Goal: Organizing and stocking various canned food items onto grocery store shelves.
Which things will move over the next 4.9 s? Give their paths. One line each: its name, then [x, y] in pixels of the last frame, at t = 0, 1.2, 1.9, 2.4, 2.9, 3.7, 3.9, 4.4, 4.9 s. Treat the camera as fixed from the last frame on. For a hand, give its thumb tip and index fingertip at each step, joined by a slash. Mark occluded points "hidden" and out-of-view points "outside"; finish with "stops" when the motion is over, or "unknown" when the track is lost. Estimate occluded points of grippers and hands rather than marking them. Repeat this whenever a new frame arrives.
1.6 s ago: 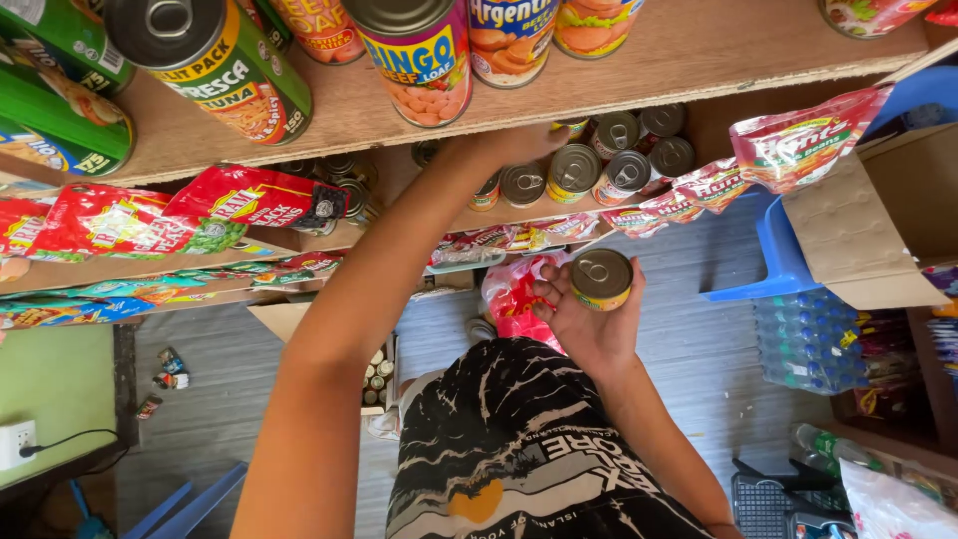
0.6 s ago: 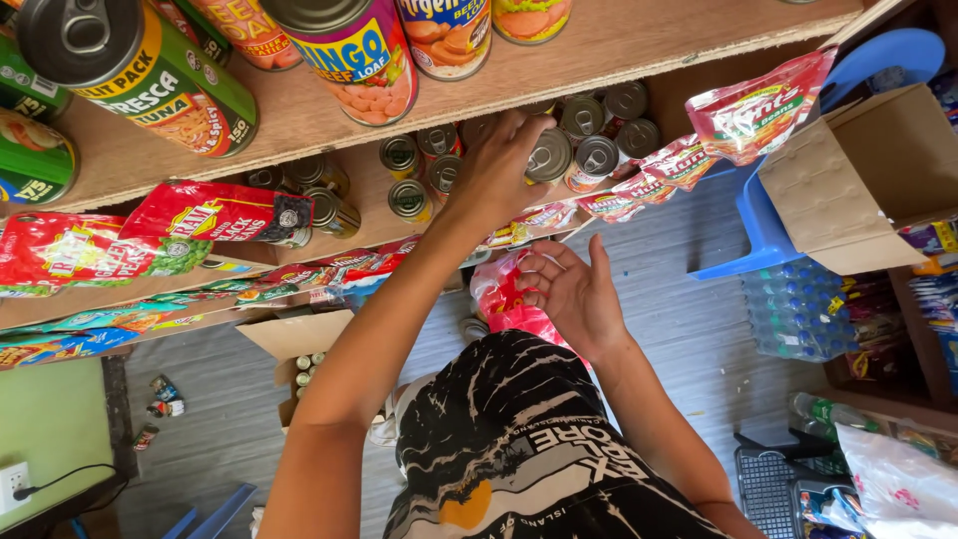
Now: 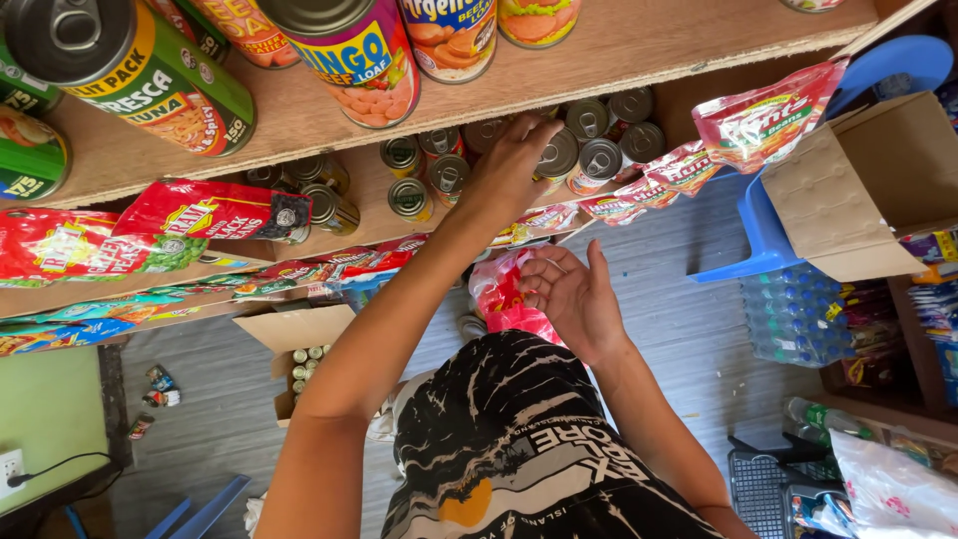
yellow-label can with pull tab: [554, 154] [541, 223] stops
white and red label can: hidden hidden hidden hidden [297, 333] [314, 329] [316, 327] [300, 333] [265, 399]
small yellow and black can: hidden hidden hidden hidden hidden hidden hidden [310, 338] [281, 407]
left hand: [545, 186]/[559, 122] [333, 414]/[331, 436] [218, 460]/[211, 459] [299, 372]/[289, 371] [324, 330]/[301, 328] [322, 337]/[310, 327] [325, 334]/[312, 326] [317, 336]/[296, 334] [274, 410]/[263, 393]
right hand: [595, 240]/[538, 256] [356, 351]/[358, 366] [257, 419]/[266, 416] [302, 369]/[305, 367] [321, 359]/[324, 357] [315, 356]/[319, 357] [317, 354]/[320, 355] [330, 350]/[332, 351] [285, 374]/[286, 372]

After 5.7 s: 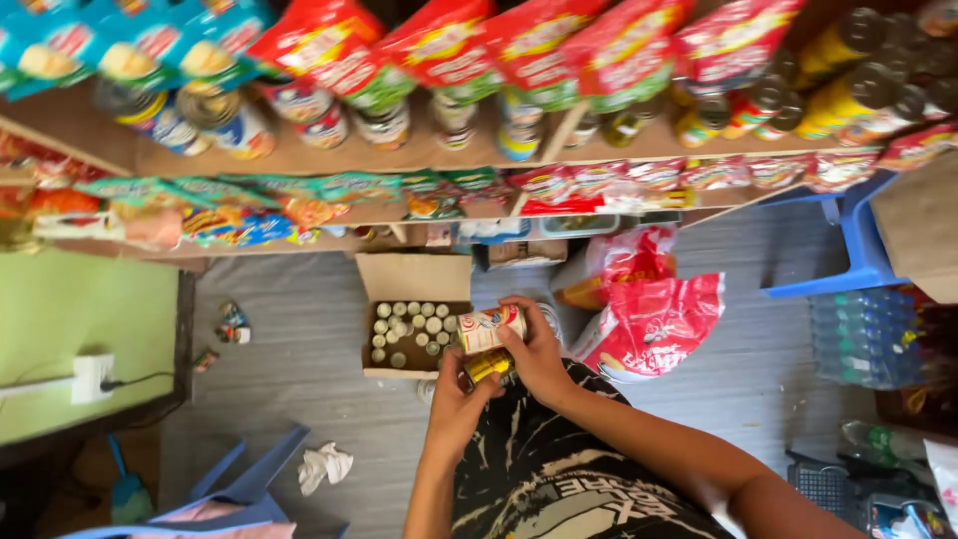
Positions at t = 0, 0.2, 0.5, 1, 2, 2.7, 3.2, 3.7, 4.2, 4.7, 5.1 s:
white and red label can: [491, 328] [555, 329] [599, 301] [697, 317] [656, 315] [651, 310] [656, 282] [794, 249] outside outside outside
small yellow and black can: [486, 367] [566, 376] [664, 335] [710, 262] [760, 105] hidden hidden hidden hidden hidden hidden
left hand: [496, 375]/[480, 348] [557, 350]/[528, 311] [577, 294]/[577, 277] [702, 292]/[679, 250] [634, 291]/[605, 264] [625, 289]/[595, 268] [599, 267]/[593, 247] [768, 238]/[742, 204] outside outside outside
right hand: [502, 329]/[504, 305] [557, 332]/[561, 300] [692, 283]/[677, 263] [745, 226]/[742, 205] [756, 121]/[767, 62] [611, 57]/[606, 30] [642, 62]/[635, 46] [761, 298]/[737, 240] [912, 224]/outside [889, 273]/[920, 235] [864, 276]/[881, 236]

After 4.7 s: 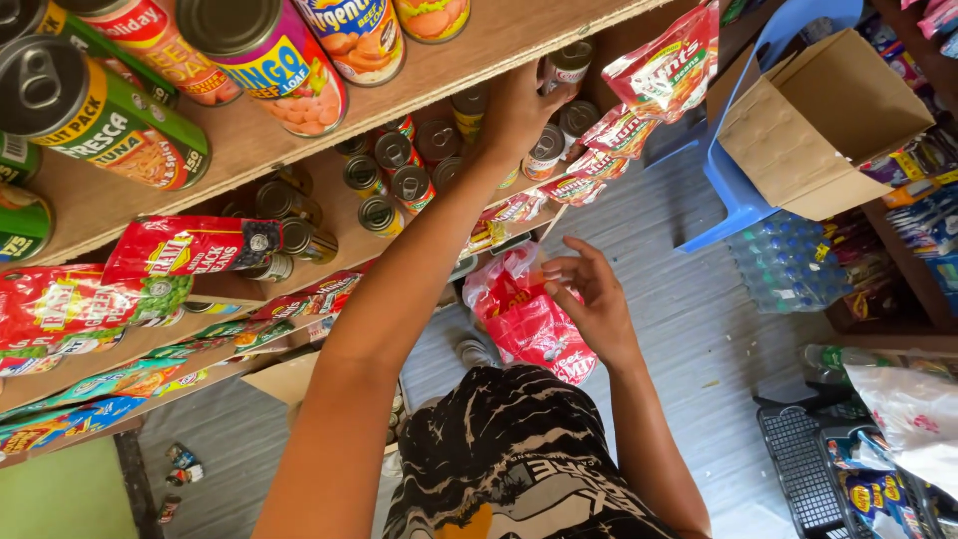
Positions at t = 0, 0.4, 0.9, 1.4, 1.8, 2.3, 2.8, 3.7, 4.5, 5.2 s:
white and red label can: [566, 66] [569, 63] [573, 67] [552, 195] stops
red-label can: hidden hidden hidden hidden hidden [200, 497] [200, 497] hidden [260, 403] [161, 464]
orange-yellow label can: hidden hidden hidden hidden hidden [287, 429] [287, 429] hidden hidden [321, 413]
left hand: [577, 88]/[556, 47] [575, 83]/[558, 45] [579, 86]/[558, 31] [443, 298]/[425, 274] [268, 468]/[255, 464] [270, 485]/[259, 486] [344, 395]/[334, 392] [358, 375]/[345, 372] [351, 374]/[342, 376] [316, 432]/[298, 417]
right hand: [549, 285]/[565, 237] [530, 296]/[537, 249] [516, 309]/[514, 265] [443, 348]/[430, 322] [323, 435]/[304, 429] [289, 461]/[282, 453] [339, 403]/[337, 398] [350, 400]/[351, 392] [356, 393]/[358, 386] [340, 389]/[346, 392]

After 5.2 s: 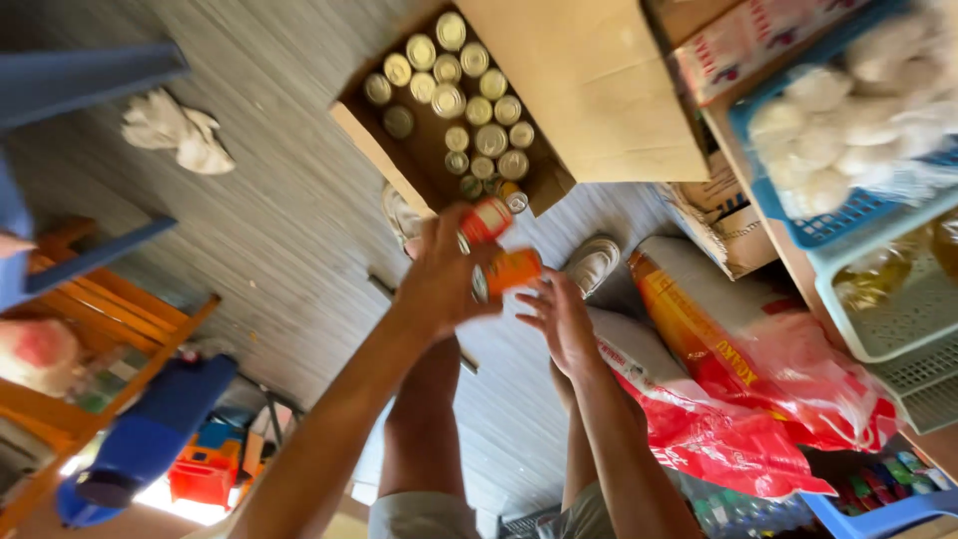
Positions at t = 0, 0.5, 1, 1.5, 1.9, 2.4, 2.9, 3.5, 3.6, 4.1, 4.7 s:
red-label can: [485, 222] hidden hidden hidden hidden hidden hidden outside outside outside outside
orange-yellow label can: [509, 271] outside outside outside outside outside outside outside outside outside outside
left hand: [491, 304]/[497, 246] outside unknown
right hand: [557, 278]/[535, 267] outside outside outside unknown

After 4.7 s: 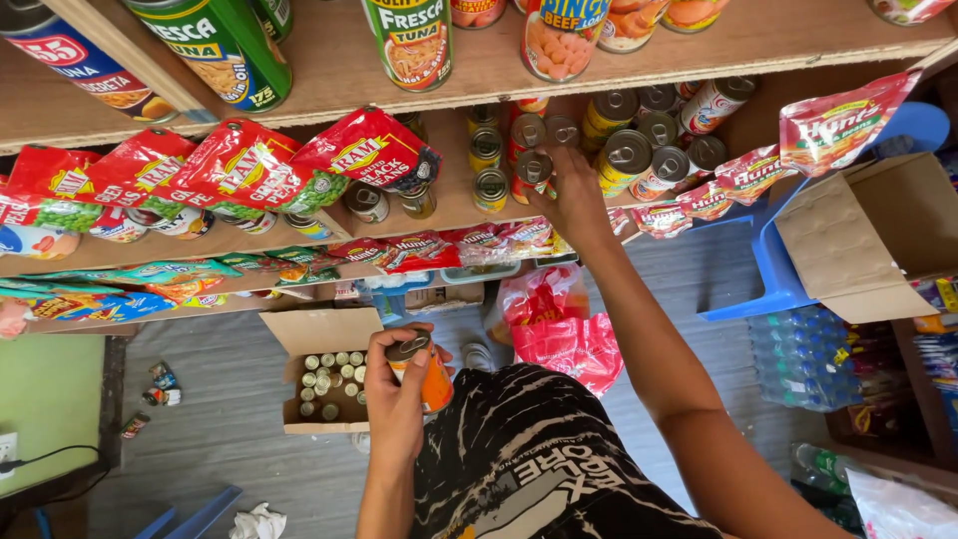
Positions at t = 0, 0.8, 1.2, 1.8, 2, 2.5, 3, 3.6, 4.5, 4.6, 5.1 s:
orange-yellow label can: [421, 371] [483, 277] [479, 279] [679, 130] outside outside outside [757, 69] outside outside outside
left hand: [426, 352]/[414, 339] [440, 260]/[458, 238] [500, 300]/[456, 233] [564, 286]/[520, 196] [555, 287]/[520, 215] [512, 292]/[487, 239] [519, 292]/[499, 243] [535, 296]/[522, 251] [540, 301]/[530, 260] stops
right hand: [529, 193]/[541, 150] [495, 322]/[491, 253] [515, 329]/[526, 244] [670, 192]/[770, 70] outside outside outside [735, 102]/[889, 33] [805, 24]/[922, 6] [810, 20]/[925, 8] [814, 1]/outside

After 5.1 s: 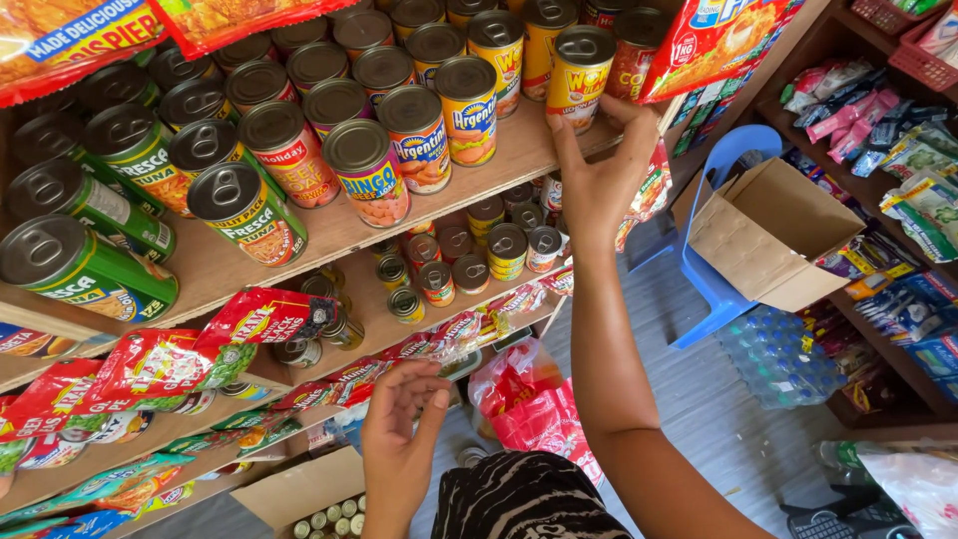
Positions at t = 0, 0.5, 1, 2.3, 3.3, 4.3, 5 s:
yellow can with picture label: hidden hidden hidden [275, 509] [358, 447] [341, 485] [337, 503]
wide yellow can: hidden hidden hidden [222, 526] [222, 526] [222, 526] outside
left hand: [445, 396]/[426, 364] [431, 398]/[413, 368] [364, 450]/[346, 435] [315, 528]/[309, 532] [365, 452]/[348, 446] [300, 479]/[268, 485] outside
right hand: [555, 117]/[605, 101] [561, 127]/[604, 110] [435, 366]/[437, 352] [323, 524]/[320, 515] [355, 477]/[355, 471] [339, 489]/[340, 472] [330, 494]/[327, 485]

